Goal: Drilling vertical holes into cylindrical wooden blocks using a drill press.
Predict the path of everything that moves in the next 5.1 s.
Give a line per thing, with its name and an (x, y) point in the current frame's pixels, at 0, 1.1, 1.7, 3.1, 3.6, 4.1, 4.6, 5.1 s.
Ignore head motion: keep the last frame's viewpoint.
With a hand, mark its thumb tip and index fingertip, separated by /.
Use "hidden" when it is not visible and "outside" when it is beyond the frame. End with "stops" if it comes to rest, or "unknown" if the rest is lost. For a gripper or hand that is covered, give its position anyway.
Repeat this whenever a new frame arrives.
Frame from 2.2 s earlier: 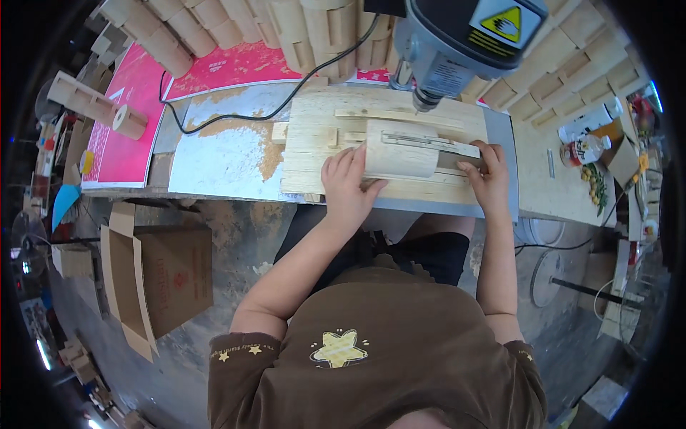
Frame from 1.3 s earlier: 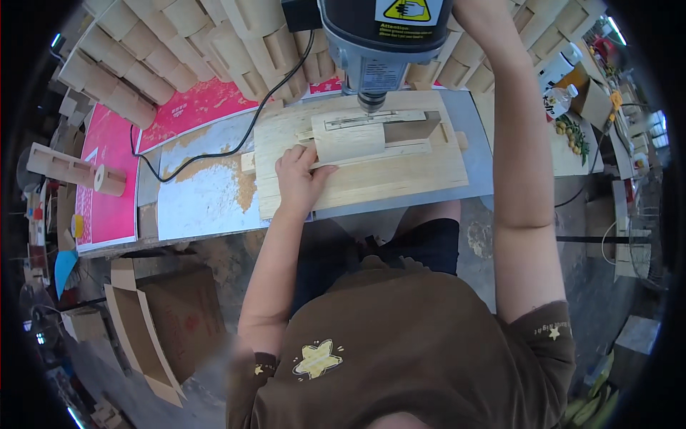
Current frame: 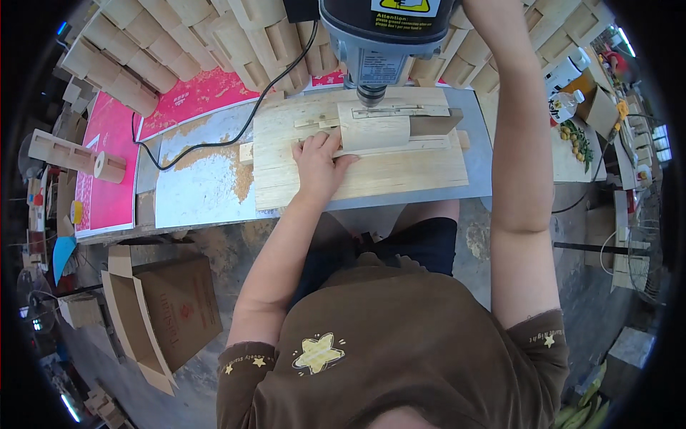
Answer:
slotted wooden cylinder block: (374, 125) (379, 125) (301, 146) (365, 140) (349, 128) (349, 127) (349, 128) (379, 125)
wooden sliding drill jig: (422, 124) (427, 125) (404, 135) (409, 142) (397, 126) (399, 126) (399, 127) (429, 126)
drill press feed lever with red knob: hidden hidden hidden hidden hidden (455, 25) (435, 78) (435, 79)
left hand: (354, 159)/(344, 131) (356, 160)/(345, 135) (290, 167)/(280, 160) (349, 185)/(331, 147) (332, 165)/(320, 137) (330, 162)/(321, 141) (331, 163)/(321, 139) (350, 158)/(342, 137)
right hand: outside outside (422, 134)/(432, 119) (419, 144)/(421, 121) (411, 110)/(416, 83) outside (423, 113)/(424, 97) outside

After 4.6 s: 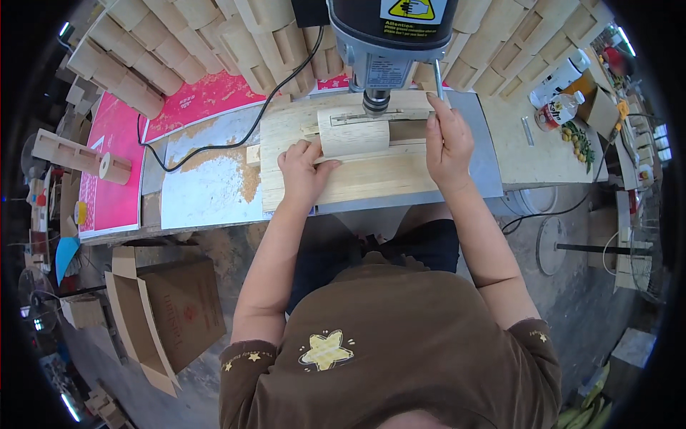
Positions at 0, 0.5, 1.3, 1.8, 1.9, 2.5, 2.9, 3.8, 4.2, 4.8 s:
slotted wooden cylinder block: (354, 130) (384, 128) (377, 129) (376, 128) (376, 128) (316, 174) (316, 175) (371, 150) (354, 130) (349, 132)
wooden sliding drill jig: (403, 129) (432, 128) (418, 128) (424, 126) (423, 127) (406, 159) (409, 160) (415, 151) (400, 129) (398, 128)
drill press feed lever with red knob: (438, 80) (438, 82) (436, 84) (447, 11) (446, 15) hidden hidden hidden hidden (454, 40)
left hand: (336, 165)/(327, 141) (355, 160)/(348, 139) (357, 161)/(347, 137) (362, 160)/(351, 137) (362, 160)/(351, 136) (290, 198)/(279, 184) (288, 164)/(290, 182) (357, 192)/(338, 158) (339, 167)/(324, 139) (337, 167)/(326, 140)
right hand: (427, 115)/(427, 99) outside (428, 121)/(428, 114) outside (451, 3)/(445, 8) (433, 156)/(436, 138) (437, 157)/(440, 139) (425, 151)/(428, 127) (409, 128)/(409, 103) (466, 11)/(468, 15)

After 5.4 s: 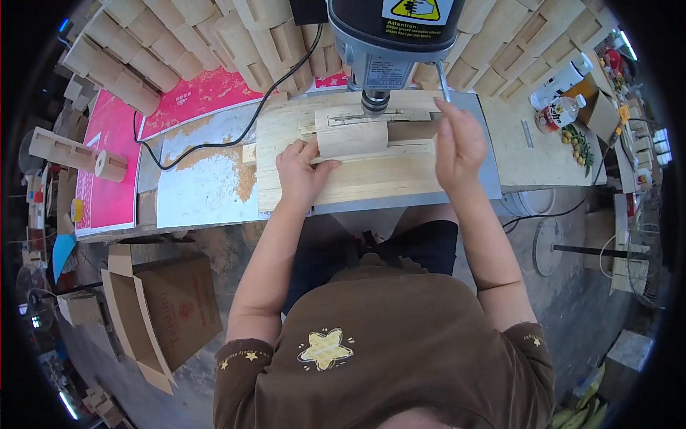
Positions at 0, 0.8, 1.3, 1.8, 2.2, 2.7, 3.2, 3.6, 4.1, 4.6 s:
slotted wooden cylinder block: (352, 131) (377, 129) (378, 128) (377, 127) (281, 153) (195, 189) (172, 202) (115, 177) (92, 155) (90, 157)
wooden sliding drill jig: (402, 130) (426, 129) (425, 128) (424, 128) (408, 154) (381, 173) (395, 172) (407, 176) (414, 184) (394, 183)
drill press feed lever with red knob: (443, 82) (452, 72) (450, 80) (461, 18) stops
left hand: (336, 166)/(326, 140) (359, 161)/(347, 135) (358, 161)/(347, 136) (363, 154)/(353, 132) (271, 174)/(260, 165) (177, 191)/(181, 195) (193, 204)/(161, 206) (132, 180)/(116, 184) (101, 153)/(90, 164) (113, 128)/(91, 147)
right hand: (447, 115)/(442, 98) (467, 91)/(463, 89) (454, 104)/(452, 99) (452, 35)/(447, 25) (443, 150)/(440, 131) (421, 165)/(417, 147) (430, 169)/(427, 150) (441, 177)/(440, 160) (444, 187)/(446, 168) (426, 184)/(429, 164)

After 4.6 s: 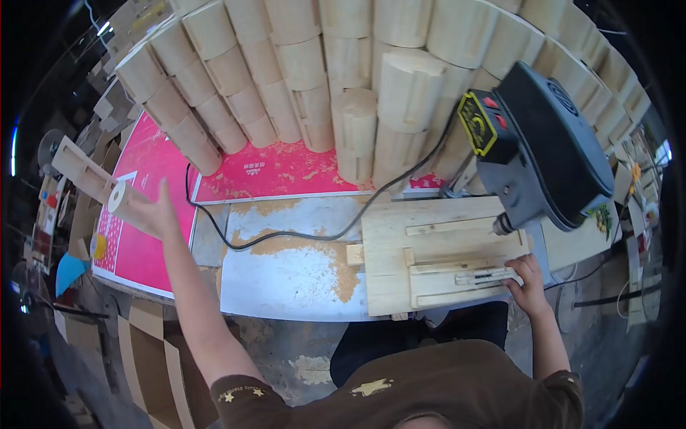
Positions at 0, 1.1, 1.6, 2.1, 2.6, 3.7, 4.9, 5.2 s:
slotted wooden cylinder block: (355, 118) hidden (269, 146) (455, 303) (451, 301) (462, 242) (463, 242) (477, 239)
wooden sliding drill jig: (479, 282) (471, 261) (464, 263) (478, 264) (480, 267) (490, 235) (492, 236) (505, 235)
drill press feed lever with red knob: (573, 170) (573, 170) (573, 170) hidden hidden hidden (544, 214) (558, 207)
right hand: (504, 282)/(509, 266) (473, 266)/(483, 252) (467, 273)/(475, 257) (498, 263)/(501, 246) (499, 263)/(501, 247) (523, 215)/(529, 194) (536, 239)/(534, 231) (578, 128)/(570, 119)

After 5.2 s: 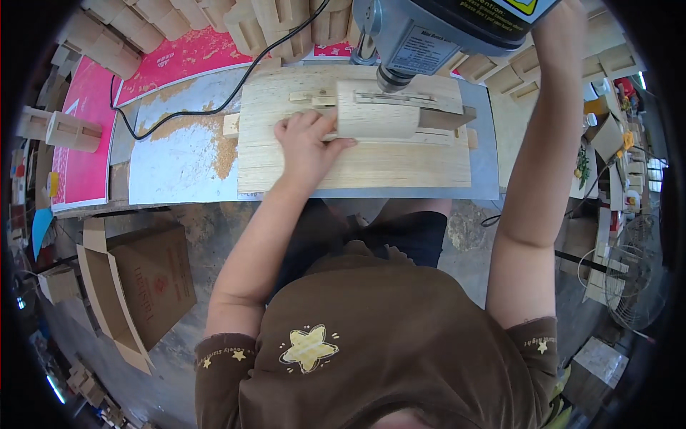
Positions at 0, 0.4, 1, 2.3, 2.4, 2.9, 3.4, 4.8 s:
slotted wooden cylinder block: (377, 109) (383, 109) (384, 109) (292, 162) (293, 162) (367, 152) (365, 109) (350, 108)
wooden sliding drill jig: (433, 118) (437, 117) (436, 117) (391, 159) (392, 159) (416, 158) (413, 115) (406, 114)
drill press feed lever with red knob: (496, 72) (525, 57) (475, 84) hidden hidden hidden hidden (456, 78)
left hand: (348, 145)/(338, 117) (357, 145)/(348, 114) (355, 144)/(347, 114) (265, 152)/(266, 168) (267, 151)/(267, 167) (346, 182)/(324, 154) (341, 149)/(327, 114) (325, 145)/(318, 119)
right hand: outside (567, 47)/(537, 42) (468, 121)/(462, 114) (426, 158)/(429, 138) (426, 159)/(430, 140) (428, 161)/(433, 140) (420, 117)/(427, 96) (450, 115)/(451, 97)

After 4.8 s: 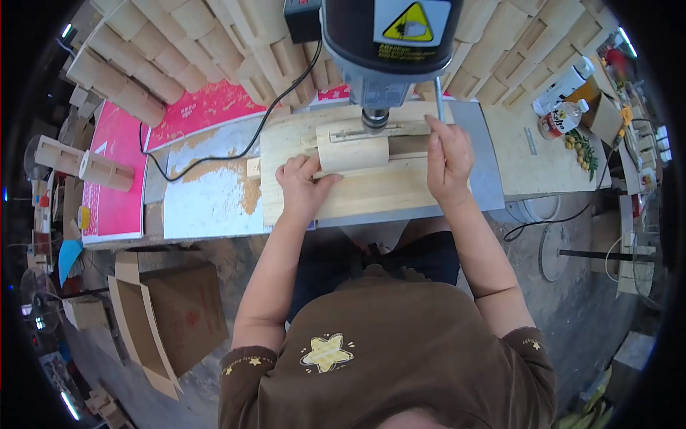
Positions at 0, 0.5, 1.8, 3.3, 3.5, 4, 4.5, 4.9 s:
slotted wooden cylinder block: (353, 145) (377, 144) (349, 140) (328, 181) (365, 173) (370, 145) (356, 147) (355, 146)
wooden sliding drill jig: (403, 143) (427, 141) (386, 134) (404, 173) (410, 171) (414, 144) (408, 144) (406, 143)
drill press feed lever with red knob: (439, 101) (455, 10) outside hidden hidden hidden hidden (477, 68)
left hand: (336, 180)/(326, 157) (361, 176)/(350, 156) (341, 167)/(335, 154) (309, 167)/(305, 188) (345, 178)/(334, 185) (355, 187)/(334, 156) (337, 180)/(323, 155) (337, 180)/(324, 158)
right hand: (431, 136)/(427, 120) outside outside (431, 171)/(430, 151) (423, 173)/(420, 152) (423, 149)/(420, 124) outside (491, 45)/(481, 46)

